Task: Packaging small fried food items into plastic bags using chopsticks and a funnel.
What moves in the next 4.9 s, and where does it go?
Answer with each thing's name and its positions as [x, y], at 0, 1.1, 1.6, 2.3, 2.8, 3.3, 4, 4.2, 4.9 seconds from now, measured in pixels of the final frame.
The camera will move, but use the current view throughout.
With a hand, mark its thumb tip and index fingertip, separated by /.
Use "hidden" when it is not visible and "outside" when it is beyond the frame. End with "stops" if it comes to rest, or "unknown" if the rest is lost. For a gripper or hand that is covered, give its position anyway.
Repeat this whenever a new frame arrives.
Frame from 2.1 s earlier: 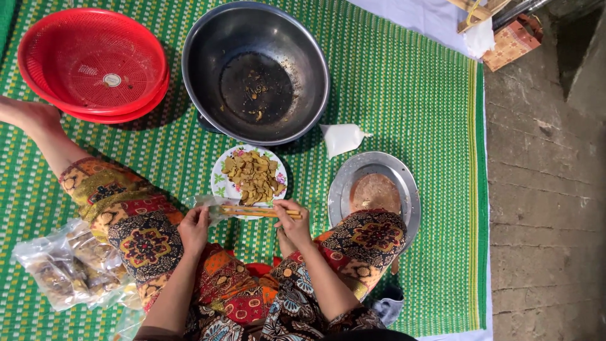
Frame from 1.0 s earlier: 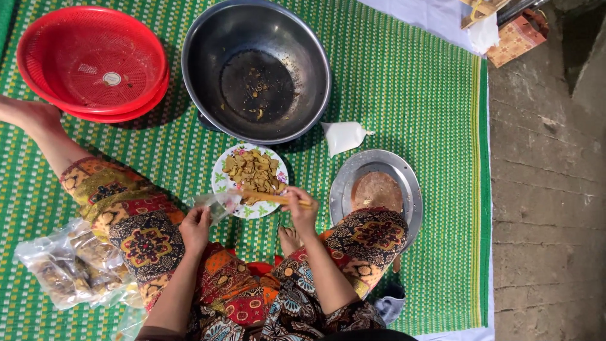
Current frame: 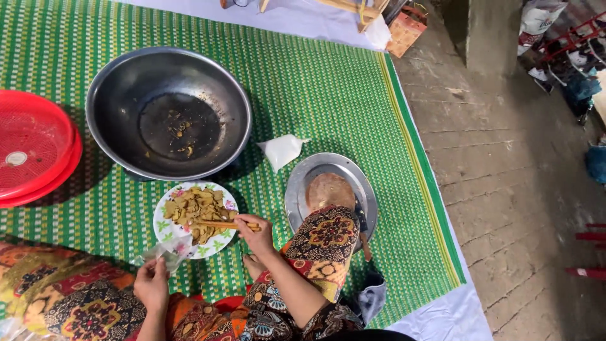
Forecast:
pair of wooden chopsticks: [224, 224] [231, 228] [230, 231] [229, 231] [224, 234] [222, 237] [218, 232] stops
left hand: [160, 260]/[158, 264] [167, 264]/[165, 268] [169, 264]/[168, 268] [169, 264]/[170, 269] [170, 263]/[170, 268] [169, 262]/[171, 268] [163, 259]/[163, 266] stops
right hand: [236, 222]/[235, 216] [242, 224]/[239, 219] [243, 224]/[240, 219] [242, 223]/[239, 218] [233, 228]/[232, 223] [229, 230]/[227, 227] [226, 231]/[225, 226] [230, 227]/[229, 222] [232, 229]/[230, 226]

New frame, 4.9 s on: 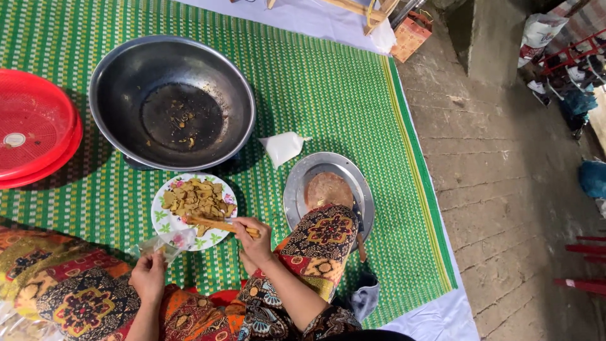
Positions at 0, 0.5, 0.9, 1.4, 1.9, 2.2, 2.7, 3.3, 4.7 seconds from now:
pair of wooden chopsticks: [222, 225] [199, 243] [197, 251] [235, 195] [235, 205] [241, 205] [236, 210] stops
right hand: [234, 224]/[232, 222] [204, 243]/[202, 239] [205, 248]/[204, 244] [248, 193]/[246, 190] [249, 199]/[249, 196] [264, 197]/[262, 195] [255, 201]/[255, 199] [256, 202]/[254, 199] [247, 205]/[245, 199]

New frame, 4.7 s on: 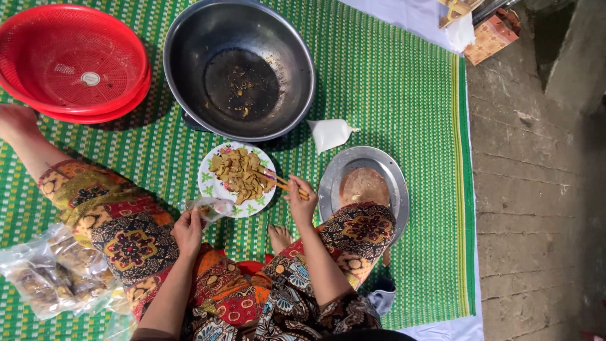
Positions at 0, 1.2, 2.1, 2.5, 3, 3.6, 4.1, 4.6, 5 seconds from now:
pair of wooden chopsticks: [281, 184] [274, 191] [285, 174] [282, 179] [282, 178] [287, 180] [246, 213] [248, 172] [251, 178]
right hand: [291, 182]/[289, 176] [291, 189]/[289, 183] [299, 174]/[298, 171] [294, 175]/[294, 172] [296, 175]/[296, 171] [308, 177]/[307, 173] [262, 205]/[260, 200] [261, 172]/[261, 168] [261, 175]/[261, 171]

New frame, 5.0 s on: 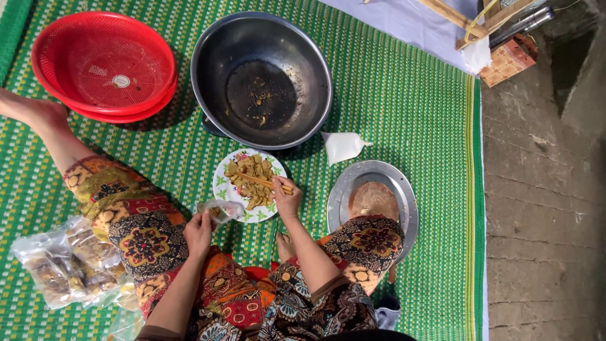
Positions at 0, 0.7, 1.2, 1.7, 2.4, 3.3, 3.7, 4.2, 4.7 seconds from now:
pair of wooden chopsticks: [264, 183] [265, 180] [278, 193] [257, 217] [259, 188] [261, 216] [262, 192] [269, 195] [261, 217]
right hand: [274, 180]/[274, 176] [279, 177]/[280, 176] [305, 190]/[304, 187] [274, 210]/[273, 205] [268, 188]/[268, 183] [278, 210]/[276, 206] [271, 195]/[272, 188] [286, 193]/[286, 187] [277, 209]/[275, 206]

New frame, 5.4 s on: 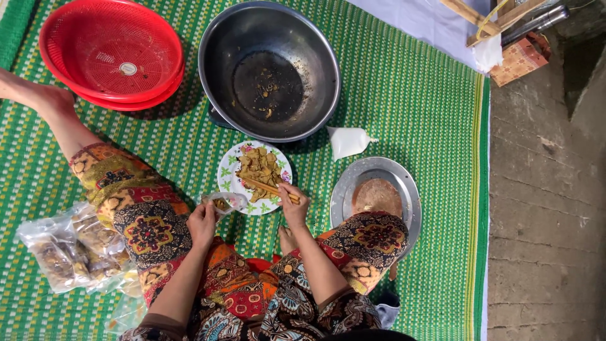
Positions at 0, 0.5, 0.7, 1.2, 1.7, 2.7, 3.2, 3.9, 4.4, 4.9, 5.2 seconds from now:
pair of wooden chopsticks: [269, 189] [266, 191] [263, 190] [276, 190] [264, 210] [269, 186] [269, 186] [272, 209] [279, 190] [274, 183] [269, 177]
right hand: [281, 188]/[281, 182] [273, 192]/[273, 187] [268, 193]/[268, 188] [293, 190]/[292, 185] [281, 207]/[280, 203] [280, 183]/[281, 179] [278, 186]/[279, 181] [290, 205]/[289, 199] [291, 191]/[290, 185] [283, 181]/[283, 176] [276, 182]/[277, 177]

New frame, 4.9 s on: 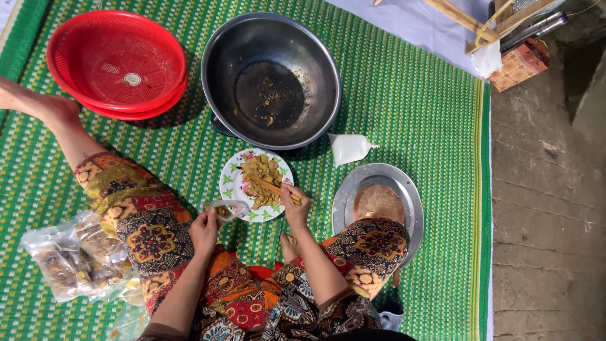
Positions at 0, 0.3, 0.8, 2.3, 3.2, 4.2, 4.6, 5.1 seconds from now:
pair of wooden chopsticks: [275, 189] [269, 184] [260, 179] [266, 174] [418, 207] [293, 191] [291, 193] [278, 208]
right hand: [284, 188]/[283, 183] [277, 189]/[277, 183] [259, 182]/[258, 177] [277, 173]/[278, 169] [420, 200]/[422, 197] [302, 189]/[301, 184] [304, 188]/[302, 184] [301, 199]/[298, 194]

